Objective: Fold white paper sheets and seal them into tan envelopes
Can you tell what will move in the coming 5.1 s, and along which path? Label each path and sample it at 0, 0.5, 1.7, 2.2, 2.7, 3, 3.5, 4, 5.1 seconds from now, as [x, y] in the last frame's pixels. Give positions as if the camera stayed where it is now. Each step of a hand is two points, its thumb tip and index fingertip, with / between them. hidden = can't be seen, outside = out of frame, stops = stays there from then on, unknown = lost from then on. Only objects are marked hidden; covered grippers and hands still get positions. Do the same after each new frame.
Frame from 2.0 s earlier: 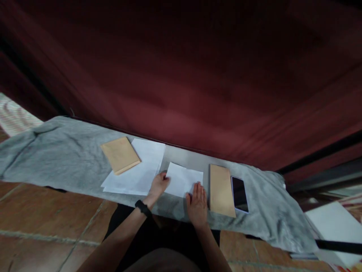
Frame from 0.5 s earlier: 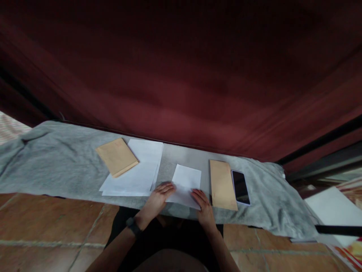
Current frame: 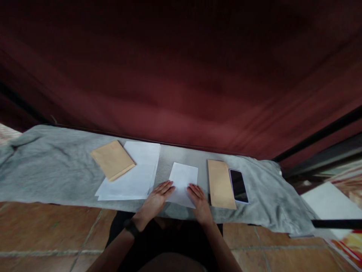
folded white paper sheet: [183, 184] [183, 186] [182, 185] [184, 186] [183, 187] [182, 187] [182, 186] [183, 185] [187, 177]
left hand: [161, 198]/[175, 189] [165, 203]/[177, 192] [177, 202]/[182, 191] [186, 183]/[183, 171] [173, 193]/[173, 181] [174, 210]/[176, 195] [168, 208]/[176, 200] [168, 205]/[178, 199] [171, 186]/[166, 176]
right hand: [195, 205]/[186, 191] [200, 204]/[191, 194] [189, 200]/[188, 188] [190, 199]/[188, 188] [190, 200]/[188, 188] [190, 201]/[189, 188] [193, 208]/[191, 195] [201, 209]/[193, 198] [199, 192]/[199, 194]

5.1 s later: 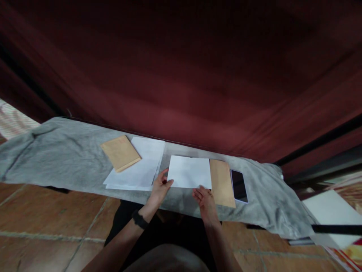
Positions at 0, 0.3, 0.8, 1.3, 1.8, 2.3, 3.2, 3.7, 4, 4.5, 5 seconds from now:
folded white paper sheet: [189, 172] [186, 177] stops
left hand: [174, 180]/[170, 171] [168, 184]/[168, 169] [183, 185]/[185, 174] [181, 176]/[180, 166] [179, 175]/[180, 166] [180, 180]/[181, 170] [178, 196]/[179, 182] [188, 180]/[188, 170] [183, 175]/[180, 165] stops
right hand: [200, 187]/[200, 189] [199, 190]/[196, 193] [193, 184]/[191, 179] [189, 176]/[191, 167] [185, 177]/[184, 170] [188, 177]/[192, 168] [185, 195]/[188, 182] [190, 198]/[193, 184] [191, 197]/[194, 184] [189, 174]/[189, 167] [191, 174]/[197, 166]

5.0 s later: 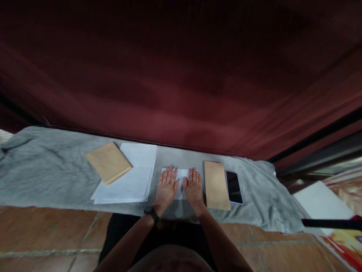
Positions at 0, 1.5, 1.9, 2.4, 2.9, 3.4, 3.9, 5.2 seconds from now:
folded white paper sheet: [180, 184] [180, 184] [179, 183] [186, 162] [180, 190] [180, 194] [180, 194] [179, 180]
right hand: [186, 179]/[191, 171] [184, 189]/[188, 178] [185, 190]/[188, 179] [195, 183]/[200, 172] [190, 207]/[184, 196] [194, 212]/[185, 198] [196, 209]/[188, 196] [192, 187]/[195, 179]

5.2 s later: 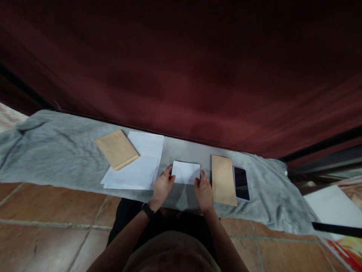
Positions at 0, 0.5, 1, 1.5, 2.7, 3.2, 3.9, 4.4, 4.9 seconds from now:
left hand: [173, 177]/[171, 168] [182, 177]/[185, 170] [185, 180]/[189, 168] [183, 176]/[182, 165] [187, 190]/[190, 177] [185, 190]/[186, 176] [176, 185]/[174, 172] [178, 189]/[180, 175] [180, 168]/[183, 160]
right hand: [198, 180]/[202, 172] [197, 180]/[199, 173] [186, 177]/[184, 167] [190, 176]/[194, 166] [186, 187]/[188, 174] [188, 188]/[192, 175] [192, 187]/[199, 175] [191, 190]/[196, 178] [192, 190]/[197, 178]

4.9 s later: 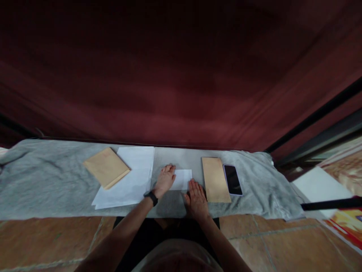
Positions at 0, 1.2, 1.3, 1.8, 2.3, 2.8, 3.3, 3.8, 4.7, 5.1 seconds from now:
folded white paper sheet: [179, 180] [174, 183] stops
left hand: [173, 175]/[175, 168] [168, 195]/[173, 185] [170, 196]/[174, 184] [169, 194]/[170, 181] [165, 193]/[161, 181] [178, 187]/[175, 176] [171, 188]/[168, 176] [172, 189]/[171, 177] [171, 188]/[165, 177] [163, 183]/[161, 174]
right hand: [186, 195]/[189, 183] [180, 192]/[180, 182] [180, 191]/[180, 181] [174, 192]/[177, 179] [181, 191]/[185, 178] [183, 192]/[184, 180] [181, 189]/[182, 177] [176, 190]/[175, 182] [186, 189]/[188, 177] [188, 188]/[190, 177]

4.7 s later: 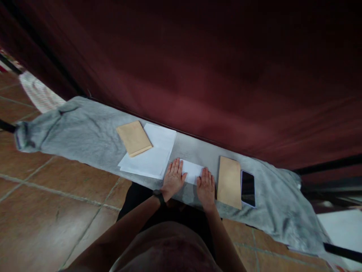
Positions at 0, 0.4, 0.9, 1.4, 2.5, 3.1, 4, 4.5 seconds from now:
left hand: [185, 173]/[182, 162] [179, 167]/[179, 158] [184, 160]/[186, 160] [177, 177]/[184, 176] [187, 173]/[187, 162] [195, 177]/[197, 167] [192, 178]/[195, 166] [192, 175]/[191, 163]
right hand: [199, 180]/[204, 169] [201, 180]/[205, 170] [208, 178]/[210, 169] [205, 183]/[205, 173] [199, 177]/[205, 168] [200, 179]/[204, 170] [193, 180]/[197, 170] [198, 181]/[204, 171]

